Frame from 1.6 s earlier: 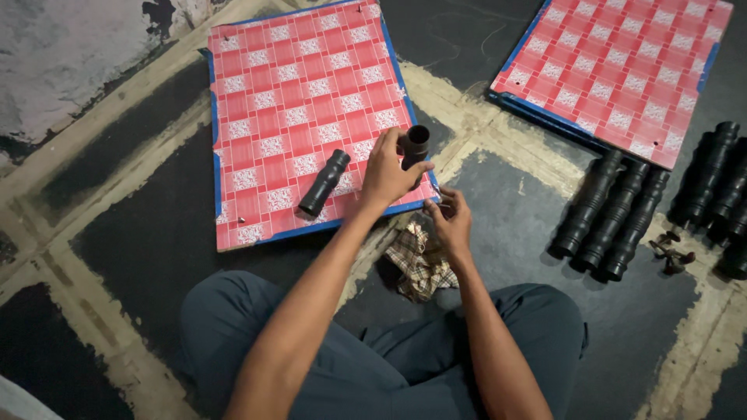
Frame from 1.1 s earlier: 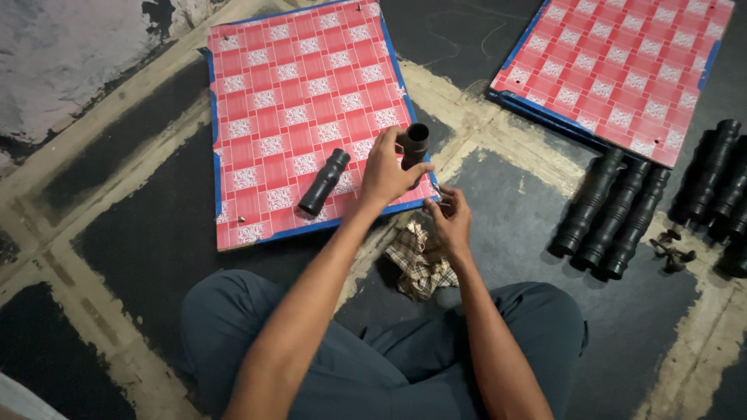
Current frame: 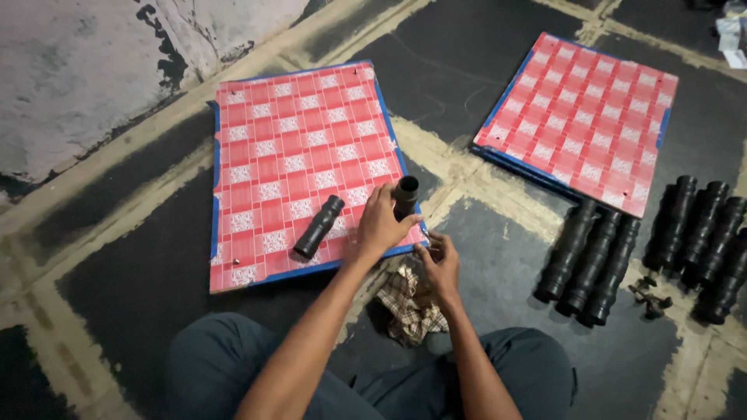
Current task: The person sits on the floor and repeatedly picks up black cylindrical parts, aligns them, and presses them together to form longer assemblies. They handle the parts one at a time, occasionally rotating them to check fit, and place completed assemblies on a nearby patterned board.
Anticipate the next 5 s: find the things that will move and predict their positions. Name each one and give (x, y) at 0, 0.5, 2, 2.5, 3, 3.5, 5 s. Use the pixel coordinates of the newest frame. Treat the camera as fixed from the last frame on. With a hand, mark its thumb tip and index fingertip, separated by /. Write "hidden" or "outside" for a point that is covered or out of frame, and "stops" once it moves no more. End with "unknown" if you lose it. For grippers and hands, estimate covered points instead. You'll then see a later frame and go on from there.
right hand: (418, 247)/(427, 234) (419, 245)/(428, 232) (418, 246)/(426, 233) (417, 246)/(425, 234) (416, 248)/(424, 236) (414, 249)/(422, 238) (393, 245)/(410, 213)

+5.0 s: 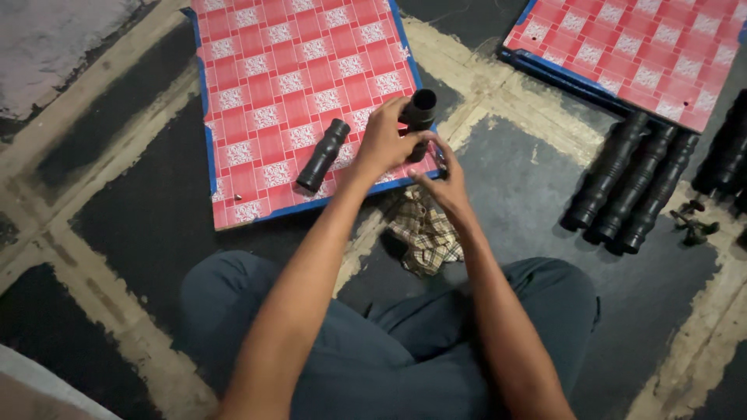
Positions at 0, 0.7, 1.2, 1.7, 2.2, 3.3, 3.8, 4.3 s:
right hand: (411, 173)/(430, 137) (408, 173)/(417, 145) stops

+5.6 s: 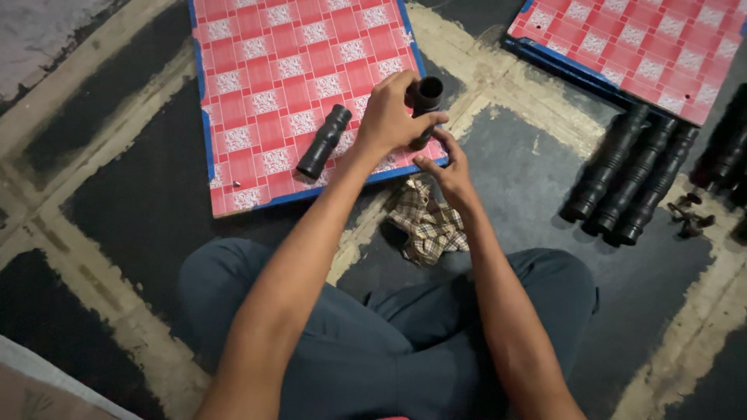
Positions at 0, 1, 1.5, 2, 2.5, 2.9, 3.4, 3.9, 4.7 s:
left hand: (445, 121)/(420, 93) (431, 117)/(422, 89) (446, 113)/(420, 85) (435, 118)/(427, 83) (443, 108)/(421, 87) (443, 115)/(428, 78) (447, 113)/(429, 86) (452, 112)/(428, 88) (450, 113)/(422, 85)

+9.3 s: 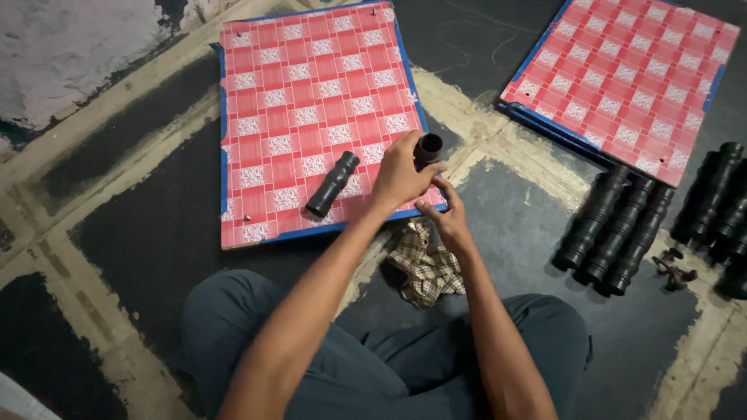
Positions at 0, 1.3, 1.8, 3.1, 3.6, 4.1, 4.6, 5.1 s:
left hand: (445, 166)/(429, 141) (441, 165)/(427, 146) (445, 163)/(420, 143) (447, 149)/(437, 153) (452, 154)/(440, 153) (447, 160)/(437, 156) (455, 149)/(434, 155) (444, 165)/(439, 158)

